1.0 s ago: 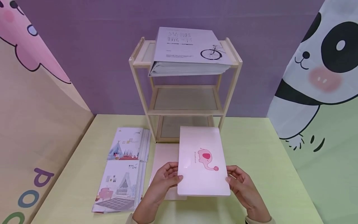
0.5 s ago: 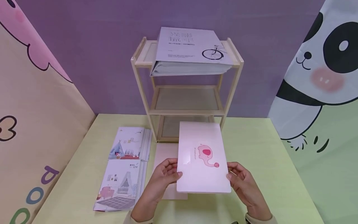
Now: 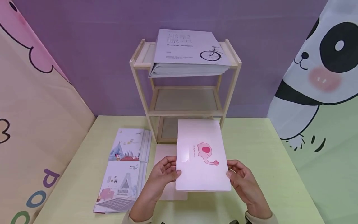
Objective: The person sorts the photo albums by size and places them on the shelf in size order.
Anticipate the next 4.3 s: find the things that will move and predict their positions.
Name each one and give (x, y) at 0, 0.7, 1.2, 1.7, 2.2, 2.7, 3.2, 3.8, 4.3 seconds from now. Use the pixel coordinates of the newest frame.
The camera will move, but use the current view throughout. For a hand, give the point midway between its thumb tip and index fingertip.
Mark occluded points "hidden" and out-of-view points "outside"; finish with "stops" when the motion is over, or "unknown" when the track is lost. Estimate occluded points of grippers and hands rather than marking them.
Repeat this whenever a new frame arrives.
pink elephant photo album: (201, 153) (201, 149) (201, 146) (202, 139) (202, 131) (201, 124) (201, 117) (200, 112) (201, 107)
left hand: (176, 165) (175, 161) (175, 157) (175, 150) (176, 142) (176, 136) (176, 127) (176, 121) (178, 116)
right hand: (219, 167) (219, 162) (220, 157) (220, 152) (219, 145) (218, 137) (216, 129) (216, 123) (216, 118)

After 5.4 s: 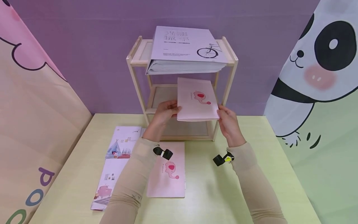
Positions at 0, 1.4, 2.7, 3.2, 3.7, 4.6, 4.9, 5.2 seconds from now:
left hand: (176, 106) (177, 101) (178, 103) (180, 105) (179, 104) (179, 105) (176, 110) (170, 117)
right hand: (212, 107) (208, 101) (208, 104) (209, 104) (207, 104) (209, 114) (211, 119) (212, 124)

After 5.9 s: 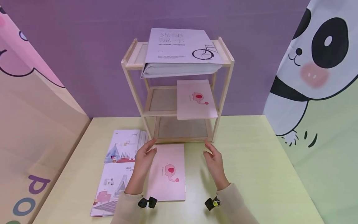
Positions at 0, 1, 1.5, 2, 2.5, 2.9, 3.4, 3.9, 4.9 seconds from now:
left hand: (152, 143) (143, 166) (143, 172) (142, 175) (143, 175) (145, 176) (146, 176) (146, 174) (149, 177)
right hand: (199, 146) (185, 166) (182, 171) (182, 175) (181, 175) (181, 179) (180, 179) (180, 177) (182, 176)

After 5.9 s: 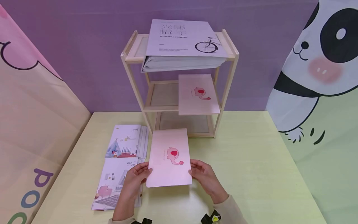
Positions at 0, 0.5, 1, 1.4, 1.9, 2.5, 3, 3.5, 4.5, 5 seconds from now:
pink elephant photo album: (169, 156) (167, 152) (162, 148) (159, 145) (156, 144) (155, 139) (161, 131) (166, 123) (167, 106) (167, 97)
left hand: (147, 165) (145, 161) (139, 159) (134, 157) (129, 156) (127, 151) (132, 142) (138, 134) (140, 116) (141, 111)
right hand: (183, 165) (182, 161) (178, 158) (175, 156) (173, 154) (173, 151) (179, 144) (183, 135) (182, 117) (180, 109)

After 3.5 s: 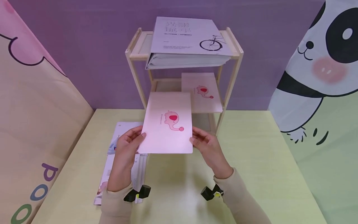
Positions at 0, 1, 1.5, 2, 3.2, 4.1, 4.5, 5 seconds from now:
pink elephant photo album: (168, 121) (170, 104) (170, 95) (169, 93) (171, 90) (169, 91) stops
left hand: (141, 131) (143, 114) (144, 108) (144, 105) (151, 100) (153, 99) (155, 101) (156, 104)
right hand: (185, 133) (185, 115) (183, 108) (181, 102) (182, 96) (179, 98) stops

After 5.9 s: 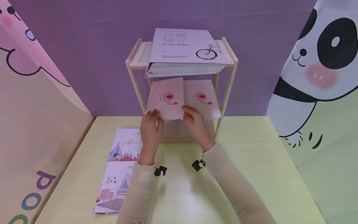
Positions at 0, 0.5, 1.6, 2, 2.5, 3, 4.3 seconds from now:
left hand: (156, 114) (148, 125) (129, 153) (120, 158) (107, 163) (99, 171) (105, 173)
right hand: (178, 112) (176, 140) (156, 169) (154, 172) (151, 177) (146, 179) (140, 181)

